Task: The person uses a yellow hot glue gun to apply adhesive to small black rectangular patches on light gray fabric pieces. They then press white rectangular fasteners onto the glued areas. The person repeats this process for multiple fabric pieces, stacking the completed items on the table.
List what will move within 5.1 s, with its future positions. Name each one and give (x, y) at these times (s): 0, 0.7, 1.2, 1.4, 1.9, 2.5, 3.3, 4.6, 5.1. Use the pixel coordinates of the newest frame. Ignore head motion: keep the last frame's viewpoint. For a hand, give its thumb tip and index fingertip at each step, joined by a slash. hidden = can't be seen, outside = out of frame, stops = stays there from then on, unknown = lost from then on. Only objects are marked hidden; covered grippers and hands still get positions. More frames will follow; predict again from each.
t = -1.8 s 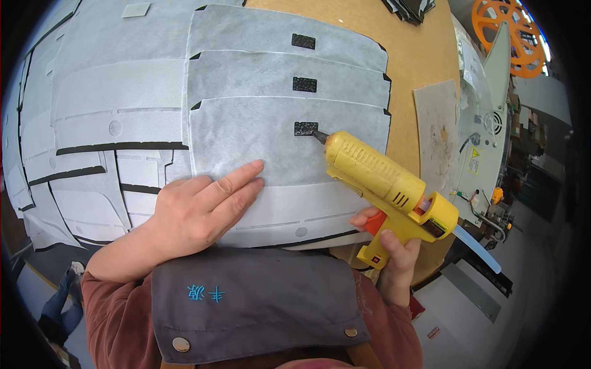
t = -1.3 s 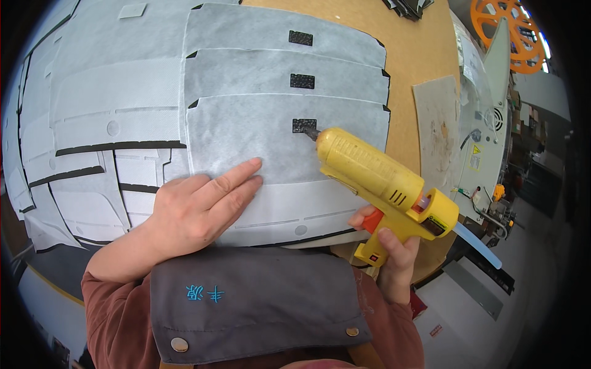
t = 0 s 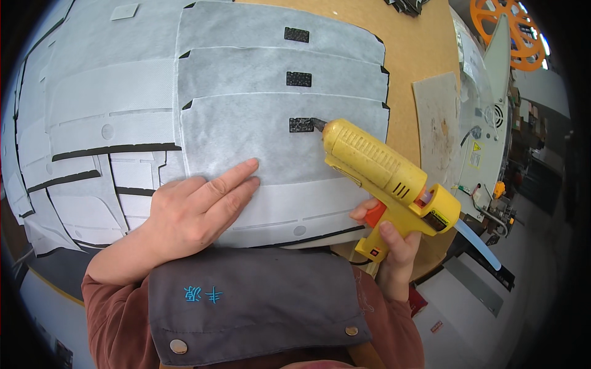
yellow hot glue gun: (397, 186) (392, 191) (385, 197) (394, 197) (397, 188) (385, 196) (389, 190) (392, 186) (386, 192)
right hand: (380, 225)/(379, 187) (376, 231)/(376, 190) (369, 234)/(370, 193) (375, 233)/(375, 195) (379, 226)/(379, 188) (370, 233)/(371, 192) (374, 228)/(376, 187) (379, 222)/(380, 184) (370, 229)/(369, 196)

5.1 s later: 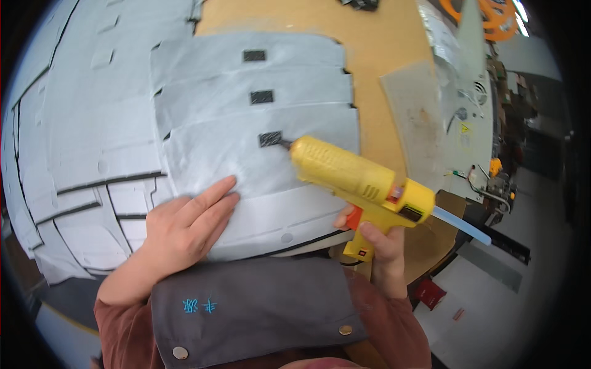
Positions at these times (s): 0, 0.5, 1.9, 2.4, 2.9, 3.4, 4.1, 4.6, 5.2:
yellow hot glue gun: (368, 189) (420, 153) (422, 146) stops
white rectangular fastener: hidden hidden (259, 256) (302, 154) (273, 136) stops
left hand: (220, 209)/(230, 198) (218, 204)/(225, 196) (256, 269)/(264, 163) (229, 175)/(238, 139) (245, 157)/(261, 140) (245, 157)/(269, 140) (243, 157)/(265, 138) (236, 152)/(261, 141) (238, 149)/(276, 137)
right hand: (358, 227)/(353, 196) (417, 169)/(394, 158) (268, 238)/(272, 227) (313, 154)/(319, 153) (283, 134)/(292, 137) (303, 138)/(310, 127) (290, 159)/(281, 131) (292, 164)/(285, 139) (390, 171)/(399, 178)

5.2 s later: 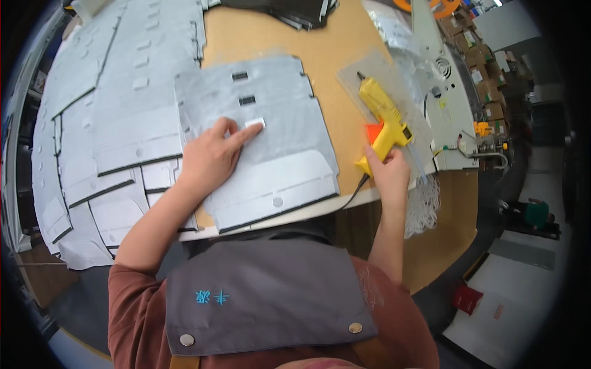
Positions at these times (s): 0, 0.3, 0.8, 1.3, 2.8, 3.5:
yellow hot glue gun: (388, 122) (386, 113) (476, 88) (547, 90) (321, 114) (321, 116)
left hand: (236, 141)/(260, 127) (251, 165)/(260, 142) (253, 243)/(257, 218) (193, 253)/(196, 239) (221, 169)/(236, 150) unknown
right hand: (367, 149)/(382, 157) (376, 138)/(376, 135) (468, 122)/(461, 98) (546, 108)/(536, 59) (330, 151)/(318, 118) (328, 149)/(318, 119)

